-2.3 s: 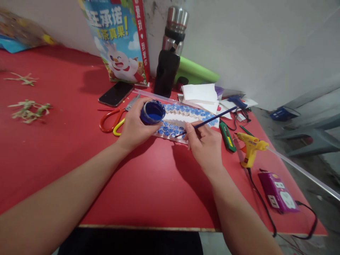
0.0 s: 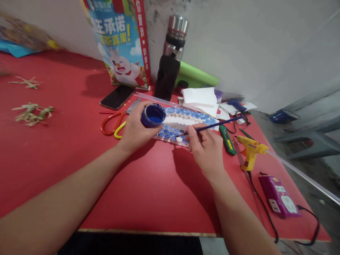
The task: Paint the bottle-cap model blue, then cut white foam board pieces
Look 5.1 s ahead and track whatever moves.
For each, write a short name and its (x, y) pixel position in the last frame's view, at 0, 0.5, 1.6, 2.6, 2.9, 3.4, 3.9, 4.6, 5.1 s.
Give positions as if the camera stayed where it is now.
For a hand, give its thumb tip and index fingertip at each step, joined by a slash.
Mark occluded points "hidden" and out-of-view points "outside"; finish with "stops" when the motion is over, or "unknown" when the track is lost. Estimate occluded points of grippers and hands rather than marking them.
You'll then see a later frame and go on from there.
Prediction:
long blue paintbrush: (209, 126) (206, 130) (196, 125) (194, 124) (194, 124) (192, 124) (203, 124) stops
right hand: (188, 128)/(187, 133) (185, 130)/(183, 134) (178, 127)/(179, 130) (178, 128)/(177, 132) (178, 128)/(177, 131) (177, 128)/(176, 132) (183, 126)/(182, 131) (187, 127)/(186, 132) (188, 127)/(187, 133)

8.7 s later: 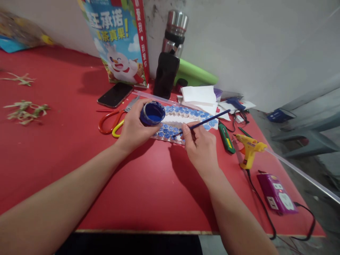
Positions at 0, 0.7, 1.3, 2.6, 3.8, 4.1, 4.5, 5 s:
long blue paintbrush: (201, 123) (205, 123) (203, 123) (210, 122) (208, 123) (207, 124) (202, 125) (211, 122)
right hand: (184, 126)/(183, 130) (186, 126)/(185, 132) (185, 127)/(183, 130) (190, 126)/(188, 132) (187, 127)/(185, 131) (185, 127)/(183, 131) (184, 129)/(182, 131) (193, 123)/(191, 131)

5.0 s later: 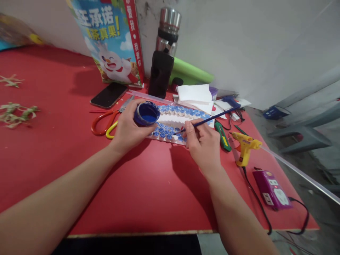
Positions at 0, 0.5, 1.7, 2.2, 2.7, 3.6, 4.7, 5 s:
small jar of blue paint: (147, 115) (147, 115) (147, 115) (148, 116) (164, 135) (160, 135) (147, 143) (146, 139)
long blue paintbrush: (206, 121) (201, 123) (209, 120) (224, 116) (231, 116) (264, 113) stops
left hand: (155, 124)/(150, 106) (155, 124)/(149, 105) (156, 124)/(149, 106) (158, 125)/(150, 106) (172, 154)/(177, 128) (161, 156)/(169, 129) (157, 152)/(149, 132) (153, 149)/(140, 118)
right hand: (187, 123)/(186, 130) (182, 125)/(181, 130) (188, 124)/(185, 131) (198, 115)/(196, 130) (209, 111)/(204, 126) (246, 110)/(227, 130) (243, 111)/(223, 127) (241, 112)/(223, 127)

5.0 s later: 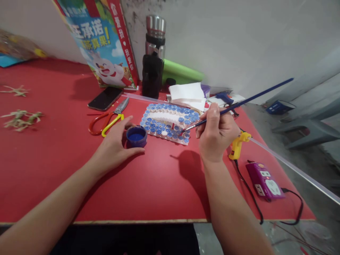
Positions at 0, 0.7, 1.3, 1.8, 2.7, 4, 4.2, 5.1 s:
long blue paintbrush: (236, 105) (236, 105) (232, 105) (231, 105) (227, 105) (230, 105) (228, 106) (271, 97)
left hand: (144, 146)/(131, 117) (174, 161)/(165, 141) (169, 170)/(167, 155) (174, 170)/(170, 147) (159, 195)/(159, 170) (167, 182)/(164, 153) (151, 195)/(150, 164) (222, 209)/(229, 187)
right hand: (215, 105)/(203, 120) (215, 105)/(201, 120) (211, 105)/(200, 119) (211, 105)/(199, 119) (208, 105)/(198, 119) (209, 106)/(197, 119) (208, 106)/(197, 119) (255, 86)/(224, 111)

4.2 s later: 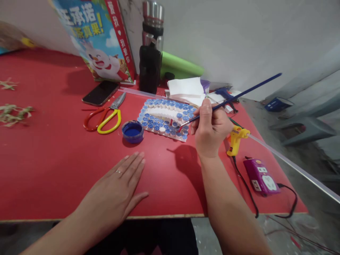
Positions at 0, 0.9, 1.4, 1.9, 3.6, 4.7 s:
small jar of blue paint: (133, 132) (133, 132) (133, 132) (133, 132) (133, 132) (146, 135)
long blue paintbrush: (227, 101) (275, 90) (324, 96) hidden hidden (189, 114)
left hand: (148, 192)/(147, 161) (218, 204)/(225, 183) (205, 178)/(207, 157) outside (144, 133)/(131, 104) (149, 141)/(149, 126)
right hand: (207, 102)/(195, 115) (258, 79)/(223, 106) unknown

